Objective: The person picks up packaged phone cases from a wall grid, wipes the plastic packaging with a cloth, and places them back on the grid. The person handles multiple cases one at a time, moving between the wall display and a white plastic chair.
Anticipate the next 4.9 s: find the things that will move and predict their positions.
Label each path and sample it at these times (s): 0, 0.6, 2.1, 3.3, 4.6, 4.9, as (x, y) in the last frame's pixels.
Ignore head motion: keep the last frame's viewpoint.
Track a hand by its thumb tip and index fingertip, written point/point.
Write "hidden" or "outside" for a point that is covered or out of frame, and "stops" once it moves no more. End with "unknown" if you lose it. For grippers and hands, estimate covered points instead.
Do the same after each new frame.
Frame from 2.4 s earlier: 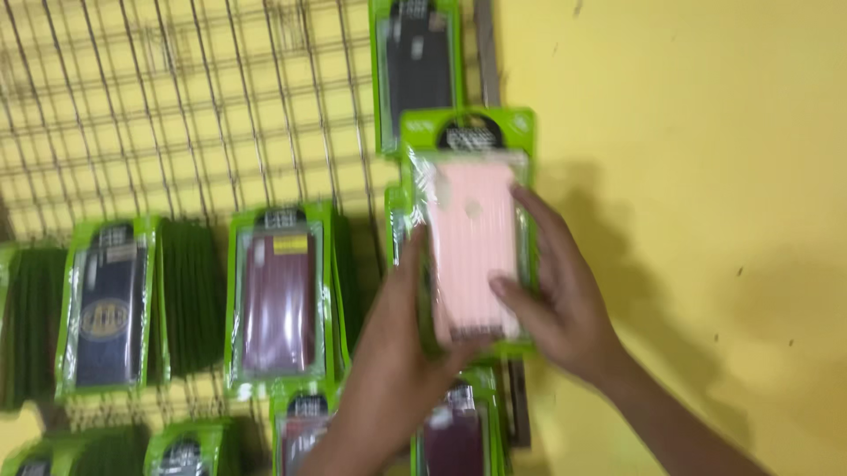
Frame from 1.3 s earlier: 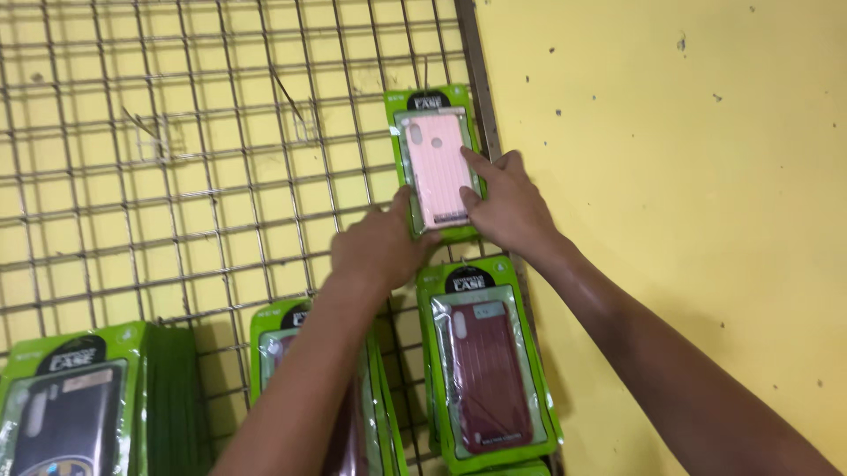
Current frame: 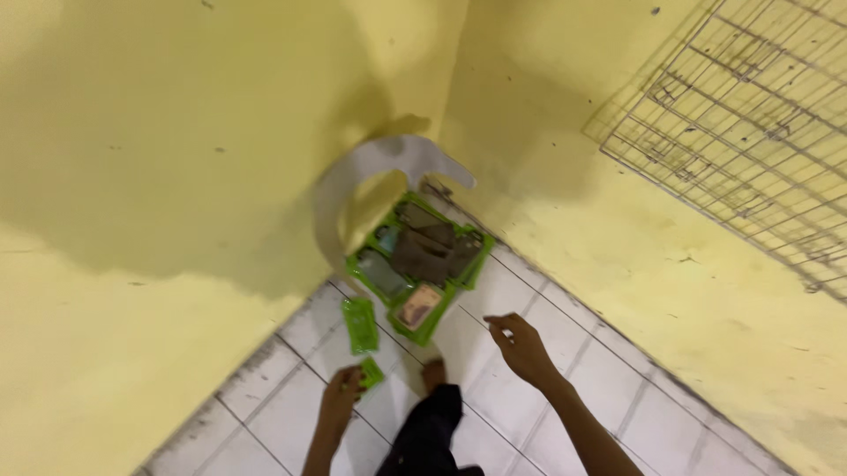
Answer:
turquoise phone case in green packaging: (388, 239) (388, 239) (443, 239) (388, 286) (448, 281) (444, 282)
gray-brown wiping cloth: (425, 253) (425, 253) (473, 189) (452, 322) (435, 237) (432, 233)
left hand: (358, 369)/(362, 364) (414, 272)/(409, 271) (453, 244)/(433, 247) (448, 329)/(411, 318) (433, 289)/(431, 280) (432, 292)/(435, 289)
right hand: (491, 327)/(484, 319) (481, 232)/(478, 226) (475, 192)/(465, 181) (506, 353)/(465, 344) (465, 252)/(441, 243) (440, 239)/(439, 233)

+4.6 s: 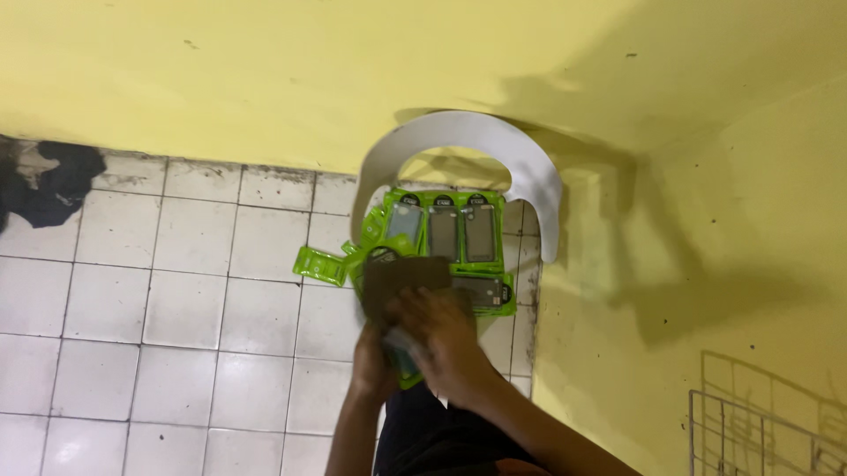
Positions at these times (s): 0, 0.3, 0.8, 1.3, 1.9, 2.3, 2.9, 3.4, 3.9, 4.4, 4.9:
turquoise phone case in green packaging: (396, 324) (396, 313) (373, 326) (307, 375) outside outside hidden hidden hidden hidden hidden
gray-brown wiping cloth: (410, 294) (451, 268) (462, 254) (469, 229) stops
left hand: (370, 317)/(385, 302) (371, 313)/(384, 309) (350, 334)/(364, 327) (271, 392)/(297, 370) outside outside unknown
right hand: (421, 340)/(413, 303) (452, 272)/(460, 263) (453, 278)/(460, 253) (336, 316)/(335, 313) outside outside unknown

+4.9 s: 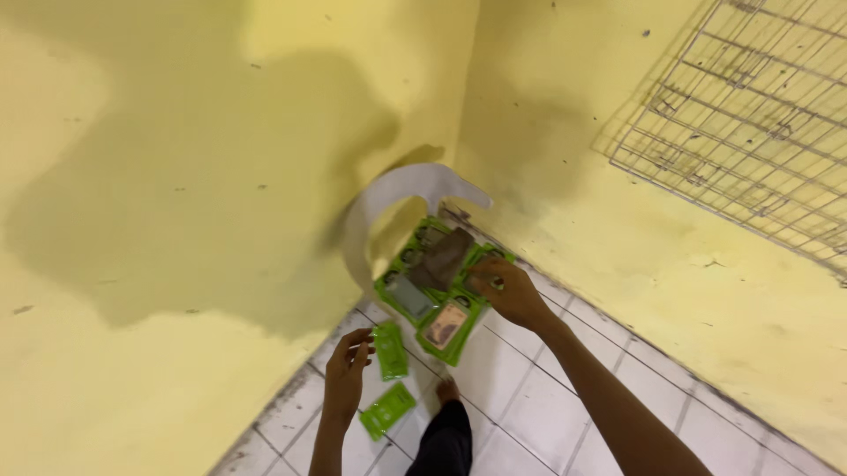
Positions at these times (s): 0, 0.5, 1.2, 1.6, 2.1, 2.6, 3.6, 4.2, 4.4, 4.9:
smoky phone case with two round lens holes in green packaging: (434, 234) (434, 234) (434, 234) (434, 234) (433, 217) (500, 267) (493, 313) (471, 234) (467, 228) (443, 279)
gray-brown wiping cloth: (442, 259) (442, 259) (445, 236) (499, 231) (494, 217) (457, 207) (488, 214) (511, 189) (512, 167) (455, 181)
left hand: (364, 344)/(368, 331) (436, 281)/(437, 279) (432, 260)/(420, 255) (443, 226)/(427, 234) (449, 219)/(428, 225) (480, 250)/(477, 237) (504, 263)/(453, 260) (488, 209)/(443, 234) (468, 218)/(436, 260) (445, 266)/(435, 273)
right hand: (475, 283)/(469, 270) (486, 257)/(479, 249) (453, 231)/(444, 228) (503, 211)/(499, 211) (500, 204)/(495, 202) (495, 222)/(461, 204) (537, 274)/(487, 223) (525, 215)/(511, 212) (510, 187)/(500, 186) (489, 211)/(464, 203)

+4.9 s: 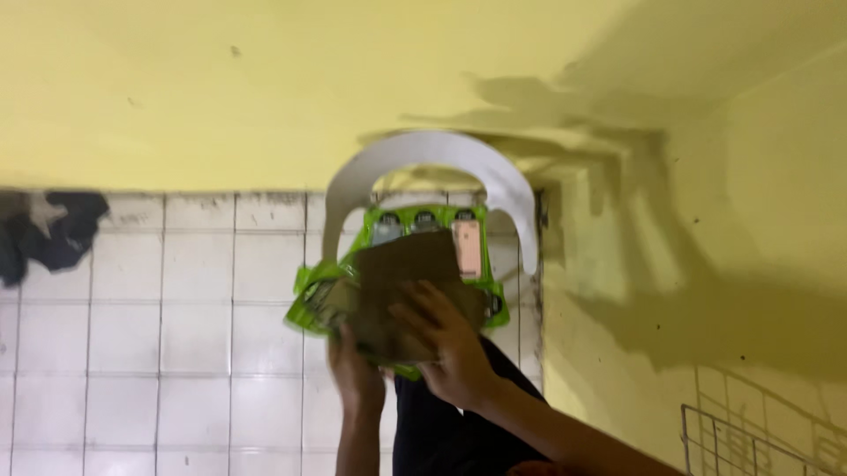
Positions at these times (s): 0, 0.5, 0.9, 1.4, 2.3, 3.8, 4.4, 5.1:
smoky phone case with two round lens holes in green packaging: (351, 313) (367, 326) (336, 381) outside outside hidden hidden hidden
gray-brown wiping cloth: (410, 291) (453, 295) (454, 276) (455, 265) stops
left hand: (339, 325)/(339, 310) (356, 342)/(361, 335) (352, 380)/(354, 366) outside outside unknown
right hand: (421, 346)/(405, 311) (451, 294)/(453, 288) (442, 295)/(439, 282) outside outside unknown

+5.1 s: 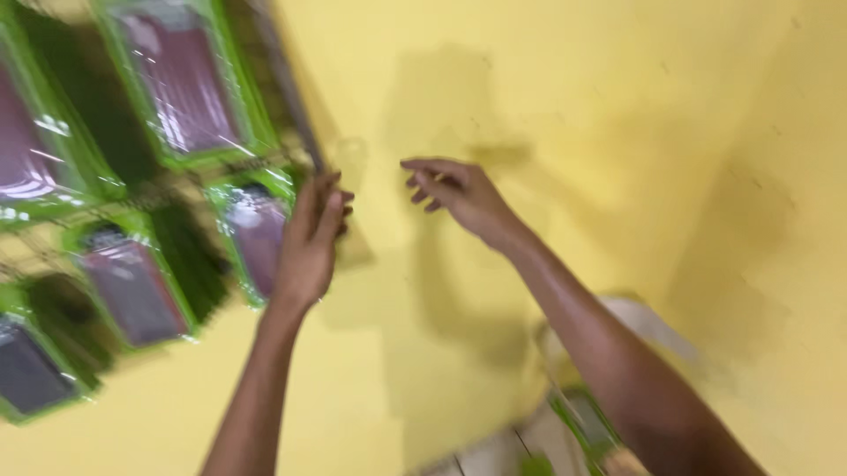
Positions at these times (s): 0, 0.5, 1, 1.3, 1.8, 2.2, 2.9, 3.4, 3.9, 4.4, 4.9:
dark gray phone case with oval camera cutout in green packaging: (619, 425) (619, 425) (619, 425) (619, 425) (616, 421) (624, 420) (639, 401) (696, 374) (707, 400) (638, 385) (681, 403)
gray-brown wiping cloth: (647, 456) (647, 456) (647, 456) (652, 439) (725, 466) (752, 463) (678, 392) (703, 380) (678, 304) (697, 395) (722, 398)
left hand: (339, 197)/(339, 179) (546, 431)/(553, 421) (630, 436)/(624, 430) (615, 431)/(607, 422) (640, 424)/(608, 408) (643, 421)/(609, 413) (651, 407)/(661, 394) (694, 362)/(654, 345) (681, 371)/(671, 344) (699, 462)/(665, 422) (666, 424)/(674, 404)
right hand: (420, 180)/(408, 171) (651, 432)/(637, 423) (707, 445)/(696, 431) (664, 426)/(650, 400) (717, 423)/(709, 420) (740, 416)/(732, 422) (711, 405)/(678, 377) (725, 397)/(718, 399) (720, 332)/(696, 292) (744, 444)/(691, 393) (742, 418)/(707, 399)

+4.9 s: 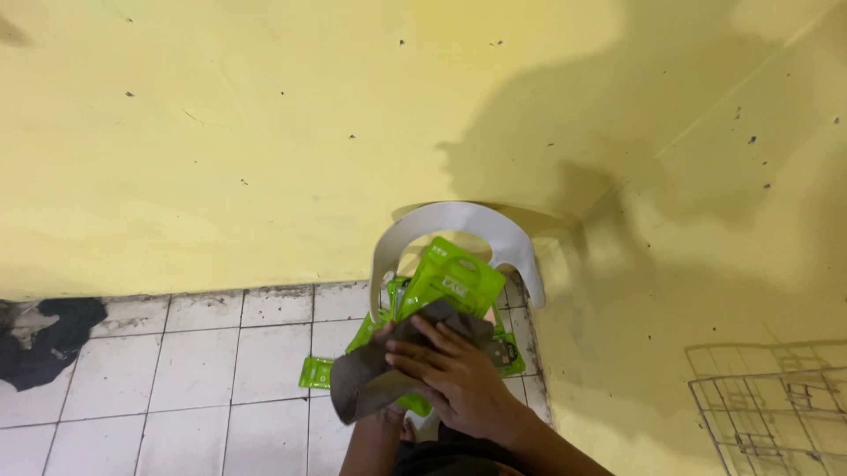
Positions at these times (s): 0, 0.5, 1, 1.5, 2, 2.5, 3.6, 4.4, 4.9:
dark gray phone case with oval camera cutout in green packaging: (437, 311) (442, 340) (409, 316) (424, 357) (438, 393) (380, 410) (112, 404) outside hidden
gray-brown wiping cloth: (404, 360) (501, 311) (459, 257) (475, 264) (455, 278) (440, 313) hidden hidden hidden
left hand: (379, 336)/(411, 317) (427, 332)/(431, 306) (436, 301)/(438, 287) (431, 312)/(409, 313) (434, 353)/(427, 353) (402, 419)/(361, 403) outside unknown
right hand: (414, 382)/(392, 352) (508, 308)/(488, 306) (463, 326)/(453, 306) (473, 289)/(475, 285) (456, 315)/(454, 321) (381, 390)/(375, 393) outside unknown

